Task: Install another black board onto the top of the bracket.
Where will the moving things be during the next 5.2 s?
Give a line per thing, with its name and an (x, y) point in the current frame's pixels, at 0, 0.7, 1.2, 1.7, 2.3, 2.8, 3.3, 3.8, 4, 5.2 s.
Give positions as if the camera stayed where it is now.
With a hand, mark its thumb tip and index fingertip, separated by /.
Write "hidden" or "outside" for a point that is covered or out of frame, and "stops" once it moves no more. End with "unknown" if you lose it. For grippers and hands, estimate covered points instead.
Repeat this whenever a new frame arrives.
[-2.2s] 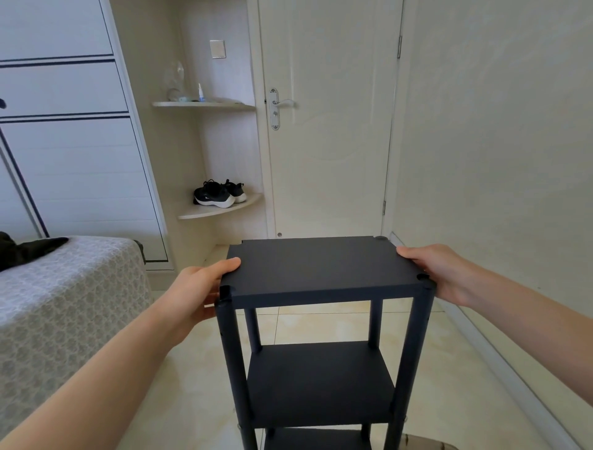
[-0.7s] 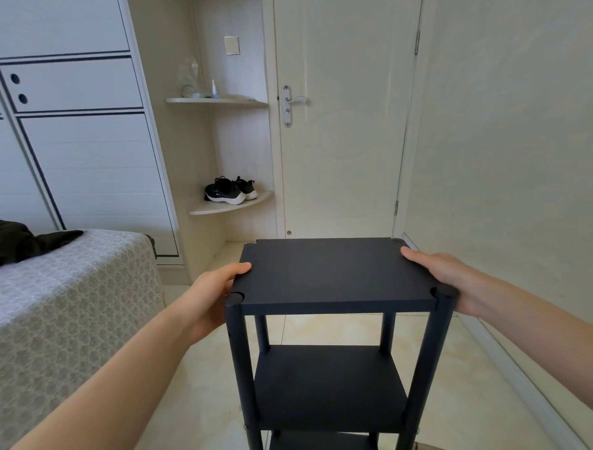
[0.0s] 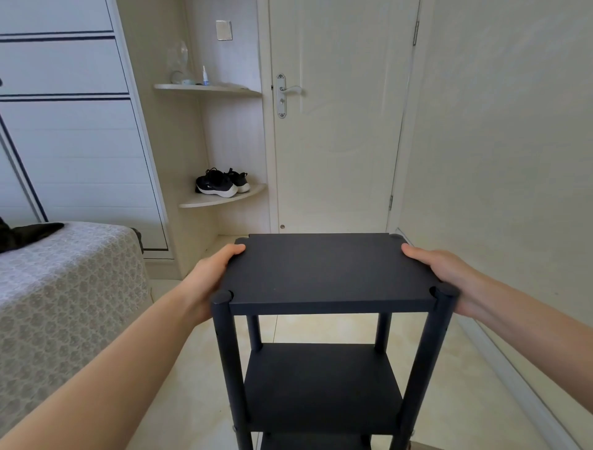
black shelf board: (328, 270) (328, 269) (328, 285) (327, 312) (326, 299) (327, 298) (329, 297) (317, 283) (316, 280) (326, 286)
black four-post rack frame: (322, 382) (322, 382) (322, 382) (322, 382) (322, 382) (327, 391) (331, 397) (317, 373) (314, 368) (336, 391)
left hand: (245, 247)/(249, 261) (247, 248)/(247, 262) (248, 262)/(249, 277) (251, 290)/(256, 304) (249, 288)/(253, 293) (211, 288)/(234, 298) (230, 307)/(239, 295) (239, 288)/(234, 277) (244, 291)/(220, 291) (351, 313)/(349, 300)
right hand: (399, 247)/(393, 262) (401, 247)/(397, 260) (398, 261)/(393, 275) (395, 284)/(387, 299) (400, 270)/(390, 288) (404, 272)/(397, 289) (408, 278)/(403, 296) (399, 275)/(388, 290) (397, 279)/(385, 290) (404, 340)/(388, 348)

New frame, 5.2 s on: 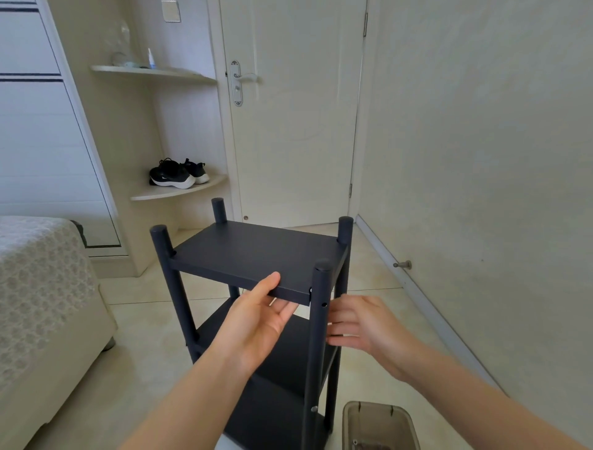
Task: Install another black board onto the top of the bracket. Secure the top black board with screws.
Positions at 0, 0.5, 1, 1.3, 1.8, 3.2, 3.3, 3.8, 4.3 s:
translucent plastic hardware box: (379, 431) (379, 431) (379, 431) (379, 431) (379, 431) (379, 431) (379, 431) (379, 431) outside
right hand: (336, 300)/(323, 309) (316, 330)/(307, 323) (317, 327)/(306, 319) (315, 327)/(307, 319) (314, 323)/(308, 316) (330, 339)/(321, 329) (336, 347)/(328, 337) (359, 409)/(358, 404) outside

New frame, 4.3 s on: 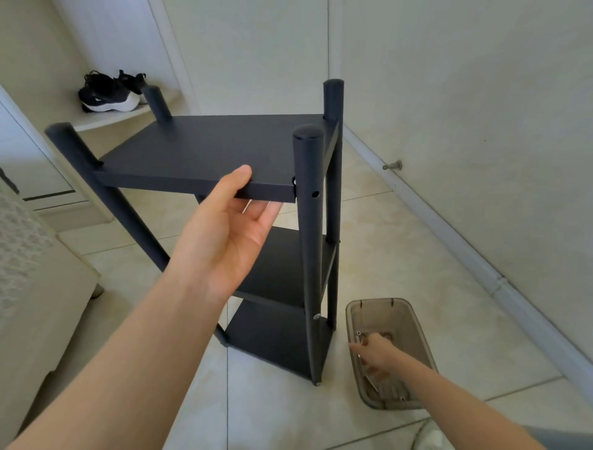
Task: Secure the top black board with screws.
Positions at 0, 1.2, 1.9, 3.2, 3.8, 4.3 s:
black shelf board: (226, 153) (240, 157) (232, 156) (213, 144) stops
translucent plastic hardware box: (391, 351) (372, 357) stops
silver screw: hidden hidden hidden (324, 216) (334, 209) (330, 206)
right hand: (352, 344)/(363, 353) (343, 384)/(342, 379) (346, 375)/(341, 369) (341, 218)/(322, 211) (339, 230)/(327, 205) (339, 227)/(324, 197)

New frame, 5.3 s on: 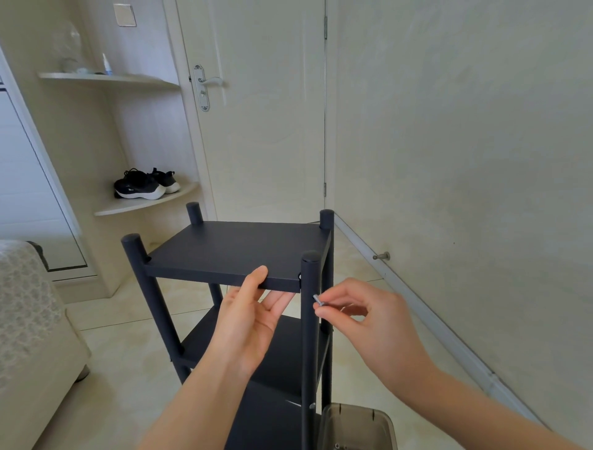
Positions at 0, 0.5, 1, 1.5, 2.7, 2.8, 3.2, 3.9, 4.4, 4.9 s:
left hand: (268, 269)/(262, 270) (268, 269)/(260, 274) (270, 274)/(264, 277) (268, 270)/(263, 275) (272, 267)/(269, 273) (272, 268)/(268, 272) (269, 265)/(270, 271) (267, 264)/(272, 263) (265, 264)/(277, 263) (263, 262)/(270, 259)
right hand: (317, 309)/(316, 301) (316, 309)/(320, 304) (317, 309)/(319, 309) (316, 309)/(320, 310) (317, 303)/(322, 304) (317, 305)/(322, 305) (314, 303)/(320, 301) (309, 298)/(304, 259) (310, 301)/(315, 245) (310, 299)/(314, 237)

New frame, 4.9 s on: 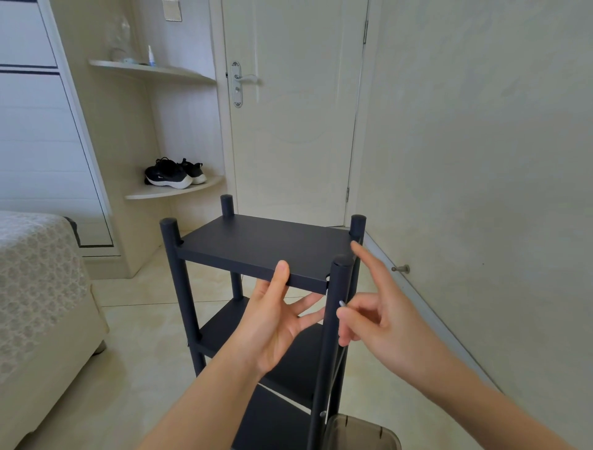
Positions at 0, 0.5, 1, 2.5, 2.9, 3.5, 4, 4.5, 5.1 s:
left hand: (290, 262)/(296, 260) (297, 273)/(298, 268) (297, 271)/(298, 264) (296, 269)/(300, 266) (296, 266)/(298, 262) stops
right hand: (336, 306)/(347, 243) (340, 302)/(341, 250) (341, 307)/(348, 276) (337, 297)/(344, 299) (336, 300)/(332, 294) (336, 300)/(329, 271) (338, 294)/(329, 263) (339, 301)/(328, 268) (338, 294)/(329, 272)

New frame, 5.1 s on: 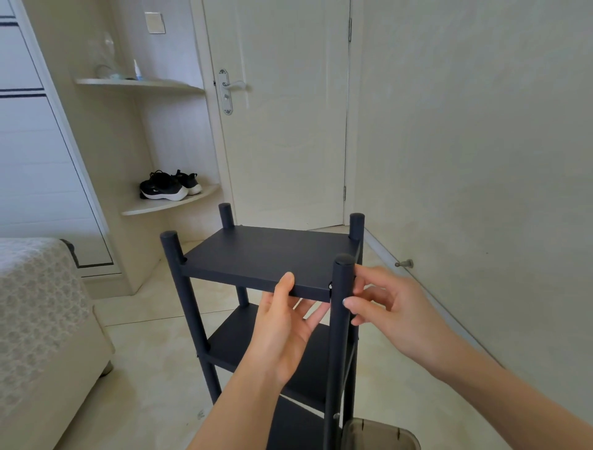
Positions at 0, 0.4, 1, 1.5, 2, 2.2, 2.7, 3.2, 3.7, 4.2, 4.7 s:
black four-post rack frame: (281, 355) (281, 355) (281, 355) (281, 355) (281, 355) (281, 355) (281, 355) (287, 356) (288, 362) stops
left hand: (295, 273)/(300, 275) (294, 273)/(304, 273) (296, 277)/(302, 274) (296, 276)/(304, 276) (299, 277)/(304, 277) (294, 277)/(302, 281) (339, 318)/(326, 271) (356, 310)/(343, 282) (353, 306)/(338, 272) (346, 303)/(334, 275) (346, 306)/(348, 275)
right hand: (344, 299)/(333, 278) (343, 302)/(331, 279) (342, 303)/(334, 275) (340, 300)/(333, 271) (338, 300)/(335, 267) (338, 301)/(333, 268) (338, 304)/(332, 272) (342, 298)/(331, 271) (339, 253)/(323, 267) (329, 264)/(311, 266) (332, 267)/(314, 268)

